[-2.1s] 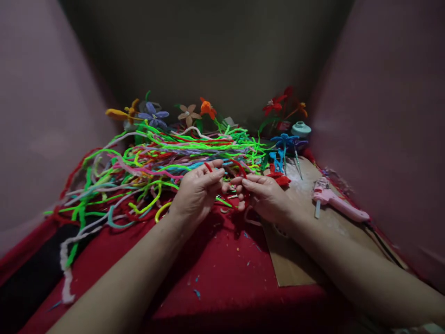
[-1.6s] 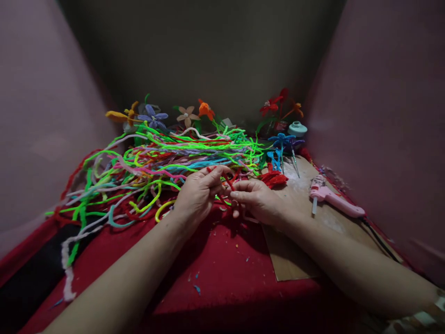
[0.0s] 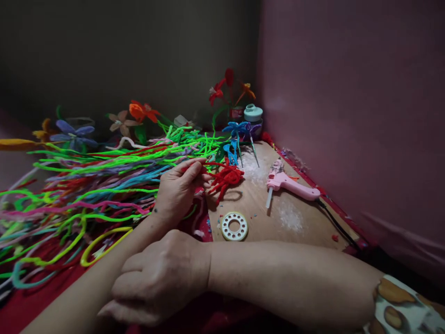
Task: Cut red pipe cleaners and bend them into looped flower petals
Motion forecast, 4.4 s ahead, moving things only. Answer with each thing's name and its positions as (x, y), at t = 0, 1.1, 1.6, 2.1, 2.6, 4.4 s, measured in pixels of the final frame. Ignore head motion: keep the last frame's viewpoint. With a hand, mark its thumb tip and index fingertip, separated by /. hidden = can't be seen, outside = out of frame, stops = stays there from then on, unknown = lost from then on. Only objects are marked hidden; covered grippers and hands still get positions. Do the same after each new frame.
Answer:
red pipe cleaner: (212, 165) (114, 148) outside hidden hidden hidden
left hand: (205, 163)/(208, 161) (57, 140)/(60, 127) outside (27, 136)/(37, 129) (75, 188)/(85, 189) unknown
right hand: (90, 332)/(131, 299) (118, 299)/(151, 288) (127, 292)/(141, 301) (136, 280)/(142, 291) (128, 286)/(136, 299) (91, 177)/(76, 176)

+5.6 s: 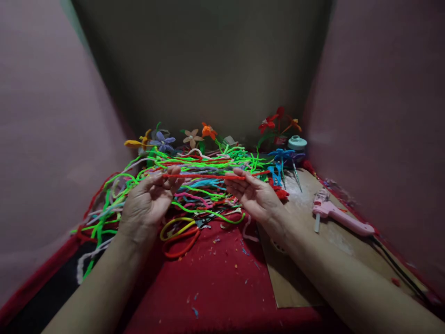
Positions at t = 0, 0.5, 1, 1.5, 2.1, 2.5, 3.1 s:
red pipe cleaner: (207, 176) (205, 191) (198, 195) (190, 251) (215, 205) (166, 289) (181, 276)
left hand: (164, 178)/(160, 173) (154, 176)/(147, 181) (151, 175)/(157, 166) (226, 213)/(222, 220) (217, 214)/(218, 212) (216, 214)/(218, 207) (212, 213)/(216, 209)
right hand: (245, 172)/(239, 171) (243, 176)/(240, 178) (243, 176)/(237, 175) (226, 191)/(219, 190) (222, 199)/(225, 197) (220, 204)/(224, 200) (220, 206)/(220, 203)

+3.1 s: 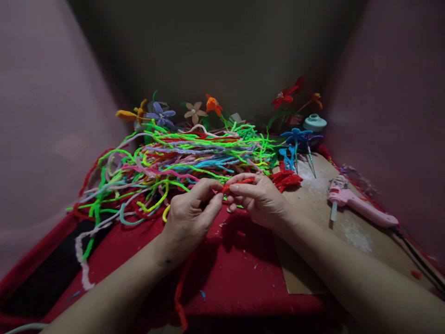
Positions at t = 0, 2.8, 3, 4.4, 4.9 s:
red pipe cleaner: (188, 264) (214, 233) (214, 232) (225, 229) (223, 229)
scissors with red and yellow handles: (166, 214) (203, 225) (203, 225) hidden hidden
left hand: (221, 197)/(225, 192) (199, 228)/(220, 222) (197, 225)/(218, 224) unknown
right hand: (231, 189)/(230, 185) (241, 197)/(245, 192) (241, 197)/(246, 192) (244, 197)/(247, 194) (242, 198)/(248, 195)

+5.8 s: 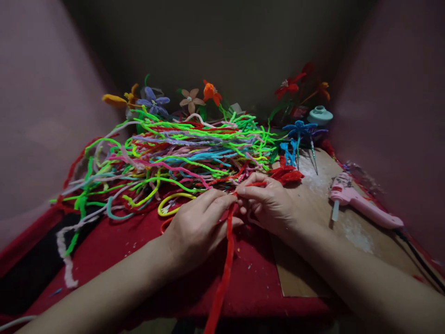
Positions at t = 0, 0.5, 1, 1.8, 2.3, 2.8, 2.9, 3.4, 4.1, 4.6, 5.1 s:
red pipe cleaner: (229, 246) (155, 178) (170, 171) (201, 170) (205, 172) (239, 158) (241, 160) (258, 157) (268, 175) (267, 180) (264, 177)
scissors with red and yellow handles: (175, 208) hidden hidden hidden hidden (196, 208) (195, 208) (197, 201) (202, 187) (206, 185) (192, 181)
left hand: (235, 219)/(241, 202) (231, 188)/(227, 188) (223, 189)/(219, 187) (224, 191)/(219, 181) (229, 193)/(225, 187) (199, 208)/(191, 210) (188, 211)/(183, 212) unknown
right hand: (238, 190)/(248, 189) (246, 189)/(248, 187) (230, 201)/(228, 203) (231, 213)/(224, 211) (228, 212)/(227, 212) (237, 193)/(239, 190) (239, 189)/(240, 186) (243, 186)/(244, 181) (242, 187)/(245, 182) (238, 197)/(240, 189) (238, 183)/(238, 192)

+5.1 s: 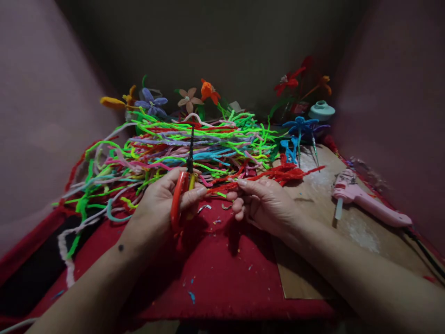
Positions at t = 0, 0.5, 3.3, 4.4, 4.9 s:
red pipe cleaner: (263, 175) (284, 163) (288, 162) (258, 187) (257, 189)
scissors with red and yellow handles: (186, 182) (208, 203) (204, 206) hidden hidden
left hand: (206, 188)/(199, 185) (202, 209)/(209, 189) (208, 207)/(208, 199) (224, 195)/(225, 198) (224, 199)/(223, 200)
right hand: (236, 182)/(236, 191) (243, 172)/(242, 186) (246, 172)/(243, 177) (231, 196)/(231, 197) (230, 198)/(231, 199)

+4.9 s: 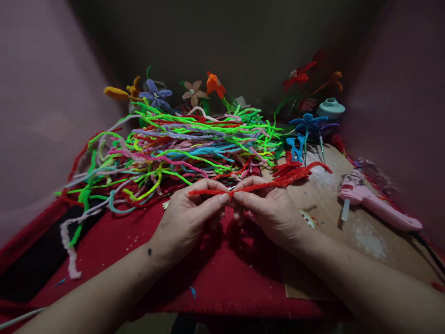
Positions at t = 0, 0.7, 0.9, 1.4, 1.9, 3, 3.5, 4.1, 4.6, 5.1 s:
red pipe cleaner: (263, 186) (264, 182) (266, 178) (271, 171) (281, 166) (274, 168) (273, 167) (273, 168) (271, 169) (276, 166)
scissors with red and yellow handles: hidden (211, 204) (208, 204) (205, 203) (202, 198) (204, 200) (205, 201) (206, 204) (206, 205) (202, 207)
left hand: (229, 194)/(227, 195) (209, 174)/(215, 188) (207, 199)/(202, 203) (197, 205)/(195, 204) (190, 203)/(204, 190) (198, 210)/(202, 200) unknown
right hand: (234, 194)/(235, 195) (238, 192)/(237, 193) (240, 186)/(241, 188) (245, 178)/(246, 186) (253, 172)/(254, 181) (248, 178)/(249, 187) (248, 178)/(249, 187) (247, 179)/(248, 186) (246, 180)/(246, 189) (252, 172)/(254, 181)

